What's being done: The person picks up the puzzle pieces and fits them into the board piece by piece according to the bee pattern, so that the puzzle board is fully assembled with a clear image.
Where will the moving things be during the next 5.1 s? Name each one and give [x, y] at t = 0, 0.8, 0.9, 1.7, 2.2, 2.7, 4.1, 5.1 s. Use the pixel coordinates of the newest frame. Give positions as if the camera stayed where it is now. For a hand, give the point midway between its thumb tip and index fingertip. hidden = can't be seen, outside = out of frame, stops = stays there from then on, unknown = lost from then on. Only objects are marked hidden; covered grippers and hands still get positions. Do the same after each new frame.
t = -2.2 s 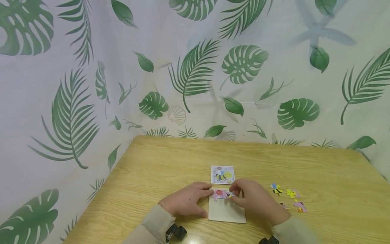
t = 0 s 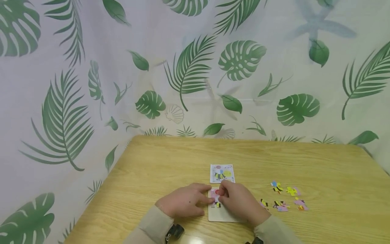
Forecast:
puzzle piece with blue wing and bee stripes: [277, 186] [277, 186] [277, 186] [277, 186] [277, 186] [277, 186] [276, 186] [256, 186]
right hand: [223, 190] [223, 192] [222, 192] [232, 185] [246, 179] [267, 176] [274, 182] [255, 183]

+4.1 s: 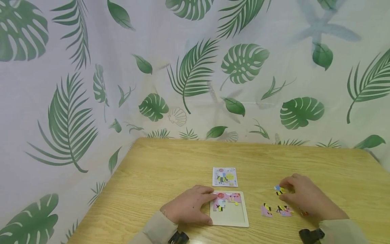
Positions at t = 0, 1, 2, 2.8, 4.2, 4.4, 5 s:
puzzle piece with blue wing and bee stripes: [280, 190] [259, 191] [227, 205] stops
right hand: [277, 186] [258, 187] [231, 200] [230, 202] [233, 203] stops

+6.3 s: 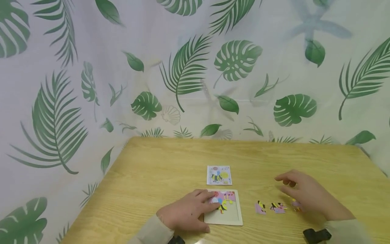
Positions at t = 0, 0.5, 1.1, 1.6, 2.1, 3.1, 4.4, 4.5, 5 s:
puzzle piece with yellow bee face: [290, 193] [290, 193] [290, 193] [289, 191] [283, 188] [254, 192] [230, 204] stops
right hand: [275, 179] [289, 183] [287, 185] [288, 184] [283, 183] [258, 187] [235, 199] stops

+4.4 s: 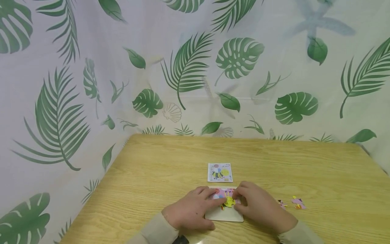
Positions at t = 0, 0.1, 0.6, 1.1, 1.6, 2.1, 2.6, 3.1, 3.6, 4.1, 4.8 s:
pink corner puzzle piece with striped bee belly: [261, 204] [261, 204] [261, 204] [261, 204] [261, 204] [261, 204] [261, 204] [261, 204] [260, 204] [260, 202] [253, 202]
left hand: [225, 204] [226, 206] [226, 205] [225, 204] [225, 205] [224, 202] [223, 202] [218, 197] stops
right hand: [236, 196] [236, 196] [236, 196] [237, 196] [237, 198] [238, 195] [250, 190] [259, 195] [258, 197] [259, 197] [253, 193]

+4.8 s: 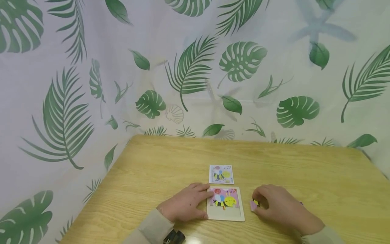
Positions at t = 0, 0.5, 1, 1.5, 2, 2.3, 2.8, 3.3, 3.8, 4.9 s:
pink corner puzzle piece with striped bee belly: [255, 204] [242, 202] [232, 204] [217, 206] [215, 208] stops
right hand: [254, 196] [244, 196] [234, 198] [220, 200] [218, 202] [219, 202] [220, 204] [221, 205] [222, 208] [250, 196]

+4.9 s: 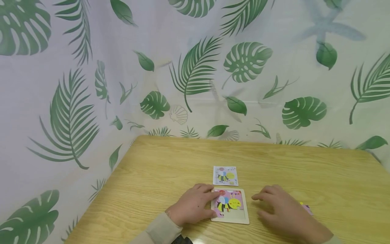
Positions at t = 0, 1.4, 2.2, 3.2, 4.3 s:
pink puzzle piece with bee legs: hidden [284, 210] [282, 210] [248, 210] [227, 213]
right hand: [255, 199] [281, 201] [280, 202] [251, 204] [232, 208]

